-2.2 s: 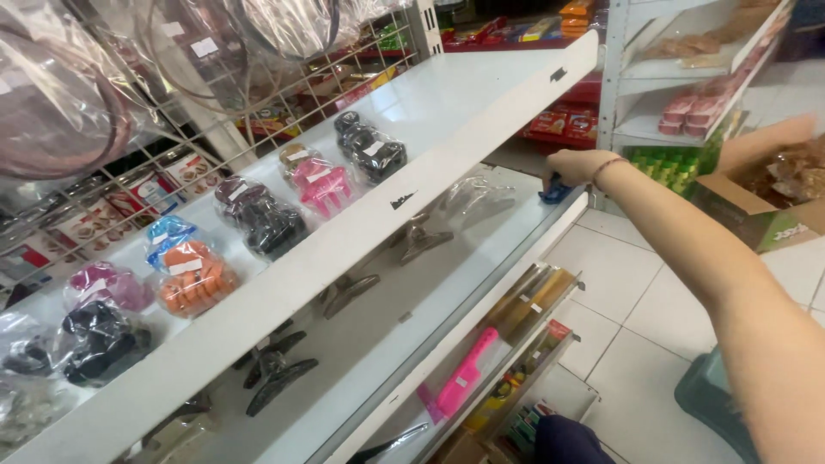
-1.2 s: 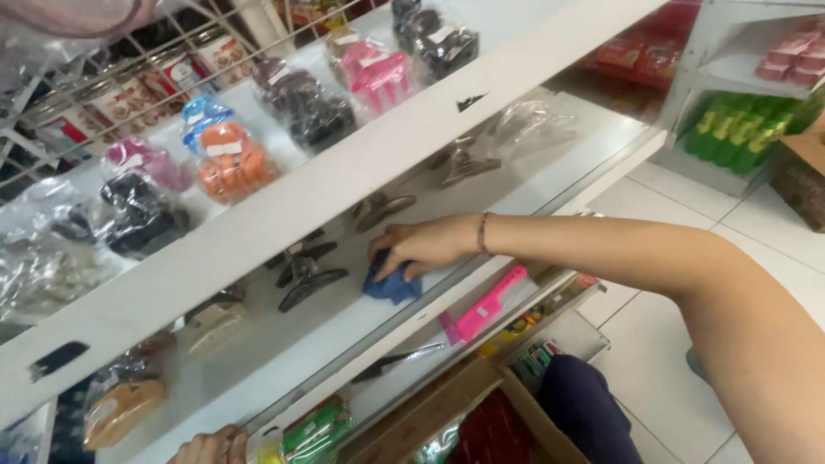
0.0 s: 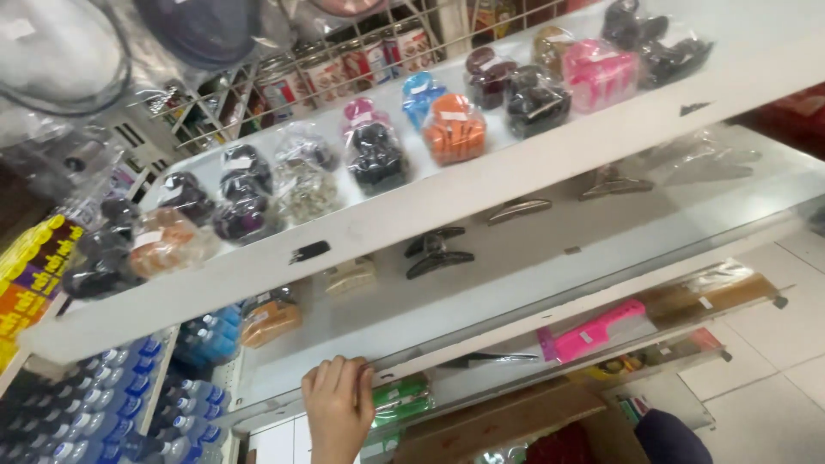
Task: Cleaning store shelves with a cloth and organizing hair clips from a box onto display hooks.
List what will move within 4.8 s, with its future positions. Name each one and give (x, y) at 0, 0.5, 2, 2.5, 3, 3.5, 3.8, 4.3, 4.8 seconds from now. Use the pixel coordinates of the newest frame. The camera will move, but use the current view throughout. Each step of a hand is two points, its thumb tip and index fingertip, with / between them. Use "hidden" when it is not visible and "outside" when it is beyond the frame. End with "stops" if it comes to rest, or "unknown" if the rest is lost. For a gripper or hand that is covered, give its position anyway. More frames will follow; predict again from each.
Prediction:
blue cloth: hidden hidden (273, 389) (201, 441) outside outside outside hidden hidden
red checked cloth: (561, 447) (561, 447) (561, 447) (561, 447) (561, 447) (561, 447) outside outside (403, 444)
left hand: (369, 369)/(365, 365) (369, 357)/(363, 352) (286, 419)/(279, 405) outside/(210, 442) outside outside outside outside outside

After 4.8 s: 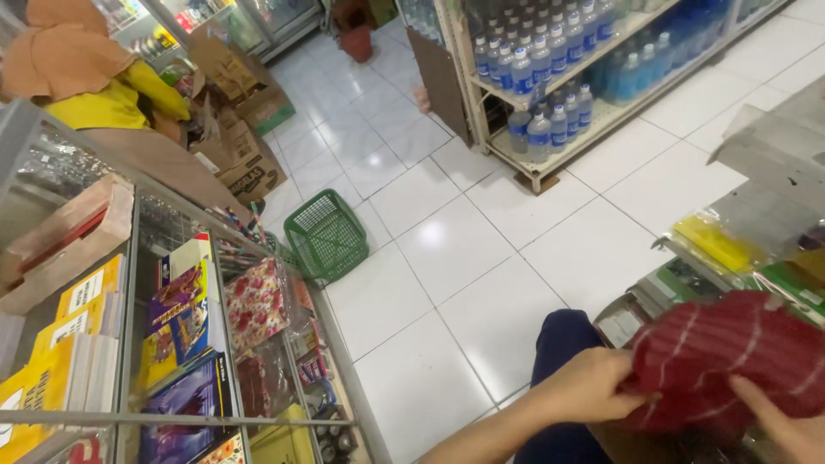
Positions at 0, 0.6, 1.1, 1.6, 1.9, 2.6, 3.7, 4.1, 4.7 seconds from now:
red checked cloth: (728, 361) (736, 243) (767, 203) (699, 176) (751, 194) (808, 211) hidden hidden hidden
left hand: (656, 407)/(637, 386) (657, 228)/(649, 198) (792, 208)/(725, 155) (752, 229)/(755, 183) (792, 266)/(808, 213) (706, 220)/(770, 179) (707, 161)/(693, 170) (692, 152)/(666, 169) (733, 162)/(711, 171)
right hand: (758, 387)/(753, 367) (786, 282)/outside outside outside outside (742, 274)/(753, 215) unknown

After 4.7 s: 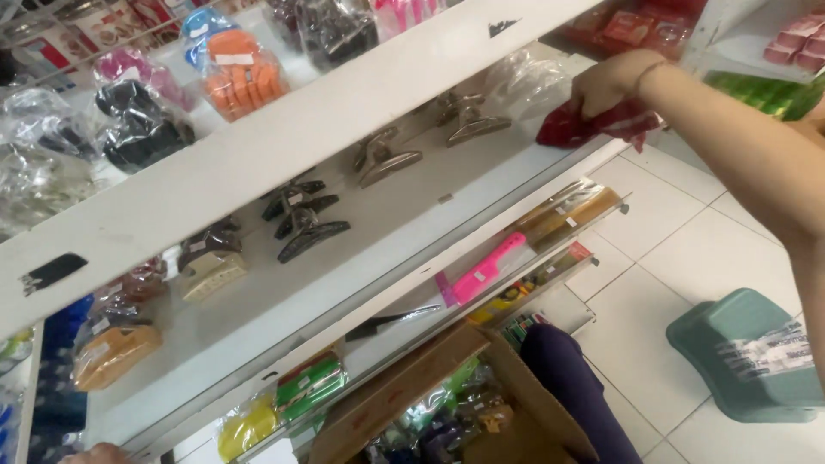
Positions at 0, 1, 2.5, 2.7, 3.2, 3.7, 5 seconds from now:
red checked cloth: (593, 124) (289, 315) (128, 406) outside outside outside (377, 451)
left hand: (133, 407)/(137, 421) (212, 370)/(177, 332) (108, 443)/(133, 404) outside outside outside (468, 387)/(463, 365)
right hand: (591, 114)/(573, 120) (250, 330)/(250, 335) (301, 299)/(321, 291) (299, 297)/(320, 290) (307, 305)/(325, 293) unknown

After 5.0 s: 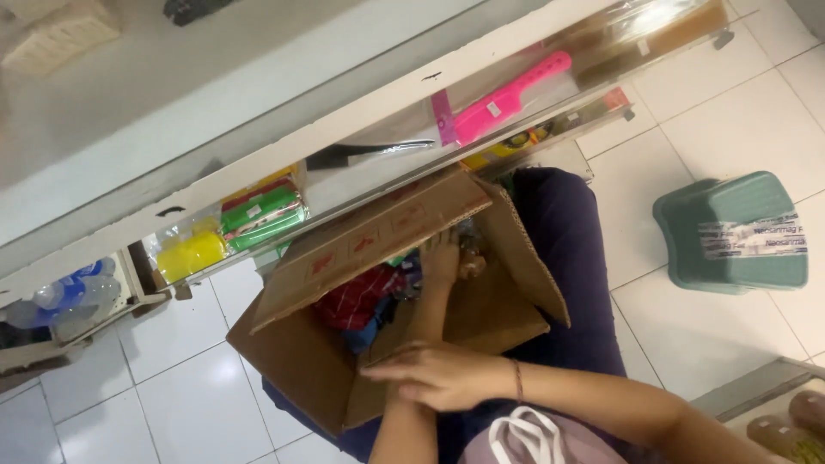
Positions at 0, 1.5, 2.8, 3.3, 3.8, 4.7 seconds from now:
left hand: (454, 250)/(454, 228) (23, 229)/(3, 207) outside (20, 220)/(0, 173) outside outside
right hand: (402, 395)/(367, 373) (87, 187)/(79, 147) (175, 202)/(170, 194) (169, 195)/(169, 188) (173, 187)/(172, 185) (141, 204)/(94, 188)

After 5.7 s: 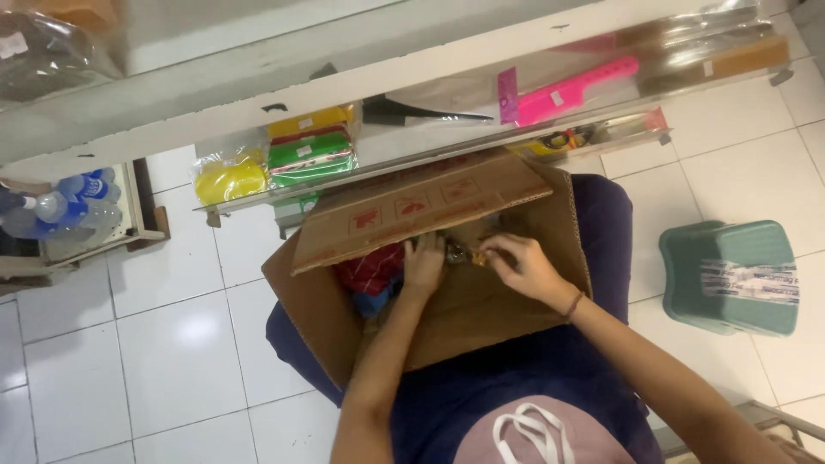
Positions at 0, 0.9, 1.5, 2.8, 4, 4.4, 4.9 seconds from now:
purple hair clip in plastic wrap: hidden (380, 286) outside outside outside outside outside
left hand: (439, 259)/(439, 240) (447, 323)/(414, 326) (67, 44)/outside (119, 62)/outside (213, 165)/(181, 122) (288, 266)/(271, 235) (317, 311)/(307, 288)
right hand: (489, 257)/(482, 249) (451, 333)/(398, 249) outside outside outside (251, 14)/outside outside

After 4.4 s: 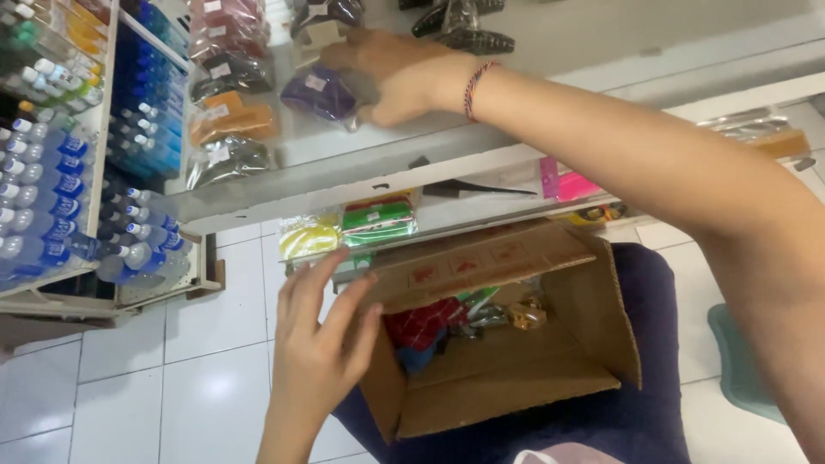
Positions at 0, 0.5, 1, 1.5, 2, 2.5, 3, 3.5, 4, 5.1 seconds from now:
red checked cloth: (425, 324) (425, 324) (425, 324) (438, 305) (460, 310) (443, 304) (426, 299) stops
purple hair clip in plastic wrap: (320, 94) (333, 86) (337, 80) (325, 61) stops
light orange hair clip in plastic wrap: (527, 313) (527, 313) (527, 313) (527, 313) (527, 313) (527, 313) (524, 299) (526, 299) (504, 305) (330, 88)
translucent grey hair clip in plastic wrap: (485, 320) (485, 320) (485, 320) (485, 320) (485, 320) (488, 302) (489, 301) (471, 294) (437, 301) (398, 329)
left hand: (374, 305)/(368, 277) (382, 352)/(376, 330) (412, 339)/(412, 319) (433, 336)/(426, 299) (450, 310)/(447, 284) (480, 308)/(480, 293) (500, 327)/(501, 298) (488, 321)/(487, 305) (437, 318)/(433, 286) (408, 339)/(386, 322)
right hand: (361, 116)/(322, 58) (369, 100)/(316, 73) (368, 79)/(319, 66) (495, 220)/(483, 191) (536, 340)/(523, 321) (510, 276)/(513, 257) (513, 305)/(514, 292) (516, 310)/(513, 300) (527, 301)/(491, 284) (366, 89)/(365, 73)

